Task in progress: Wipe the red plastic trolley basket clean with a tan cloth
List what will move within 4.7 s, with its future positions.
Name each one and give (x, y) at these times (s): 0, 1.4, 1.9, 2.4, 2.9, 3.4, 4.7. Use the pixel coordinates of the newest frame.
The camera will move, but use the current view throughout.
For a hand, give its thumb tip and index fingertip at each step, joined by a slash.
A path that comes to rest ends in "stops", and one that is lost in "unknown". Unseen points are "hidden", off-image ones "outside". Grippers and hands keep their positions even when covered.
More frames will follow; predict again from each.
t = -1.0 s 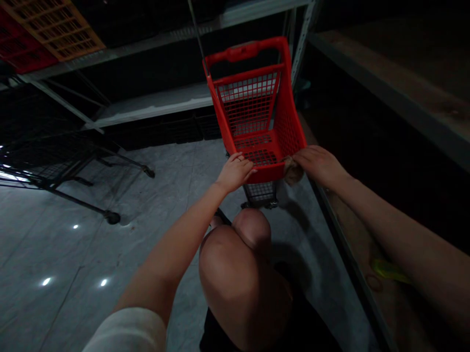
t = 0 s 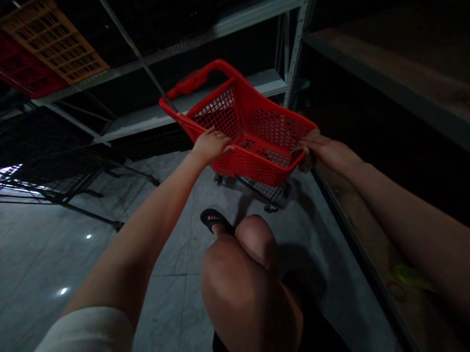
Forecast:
red plastic shopping trolley: (244, 132) (239, 150) (251, 154) (255, 157) (251, 158) (252, 160) (250, 154)
tan cloth: (303, 157) (259, 187) (289, 183) (250, 191) (277, 191) (284, 196) (338, 165)
left hand: (233, 148)/(230, 143) (248, 171)/(242, 171) (228, 173)/(227, 174) (235, 176)/(235, 177) (242, 175)/(232, 180) (240, 177)/(232, 186) (233, 166)/(228, 174)
right hand: (307, 148)/(295, 148) (262, 177)/(261, 176) (299, 171)/(295, 163) (260, 180)/(251, 169) (278, 180)/(273, 170) (298, 182)/(293, 176) (326, 180)/(347, 157)

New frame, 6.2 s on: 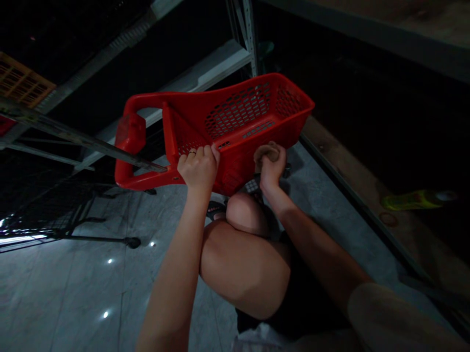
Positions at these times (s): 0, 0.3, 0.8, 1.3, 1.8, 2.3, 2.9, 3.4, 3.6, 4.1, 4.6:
red plastic shopping trolley: (222, 132) (221, 133) (223, 132) (214, 127) (213, 122) (211, 122) (211, 122) (213, 119) (213, 118) (211, 119) (209, 124)
tan cloth: (264, 155) (255, 156) (276, 136) (241, 145) (239, 164) (238, 170) (237, 178) (229, 170) (234, 174) (232, 173) (248, 155)
left hand: (211, 145)/(212, 157) (213, 144)/(214, 155) (225, 148)/(216, 154) (222, 136)/(215, 142) (222, 132)/(214, 140) (221, 131)/(214, 139) (219, 132)/(214, 137) (219, 131)/(214, 138) (218, 131)/(213, 138) (217, 130)/(213, 138) (214, 139)/(210, 142)
right hand: (262, 155)/(268, 143) (247, 161)/(249, 154) (277, 134)/(278, 132) (239, 147)/(237, 144) (238, 172)/(232, 173) unknown

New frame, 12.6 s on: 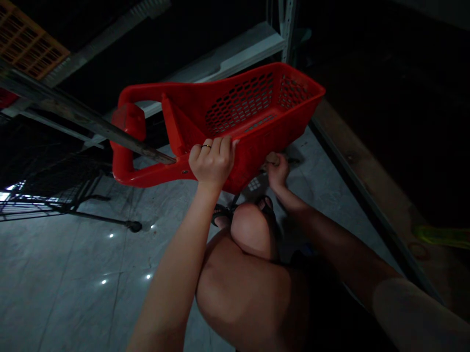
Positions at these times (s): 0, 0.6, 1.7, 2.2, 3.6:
red plastic shopping trolley: (222, 125) (218, 118) (194, 136) (173, 155) (195, 160)
tan cloth: (271, 160) (253, 155) (261, 137) (219, 169) (235, 212)
left hand: (237, 139)/(229, 144) (227, 131)/(221, 133) (180, 152)/(179, 156) (206, 171)/(201, 171) (205, 191)/(207, 194)
right hand: (269, 166)/(269, 157) (257, 153)/(255, 145) (274, 133)/(261, 134) (227, 171)/(213, 167) (247, 218)/(237, 213)

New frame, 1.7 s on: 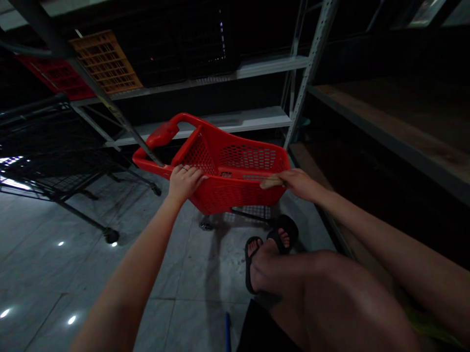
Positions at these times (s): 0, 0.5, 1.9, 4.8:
red plastic shopping trolley: (220, 166) (200, 176) (217, 185) (217, 206)
tan cloth: (271, 182) (233, 197) (240, 239) (244, 228)
left hand: (206, 175)/(202, 178) (221, 196)/(215, 195) (218, 213)/(216, 216) (239, 262)/(223, 250)
right hand: (281, 182)/(271, 180) (240, 201)/(228, 194) (250, 246)/(241, 240) (250, 238)/(236, 237)

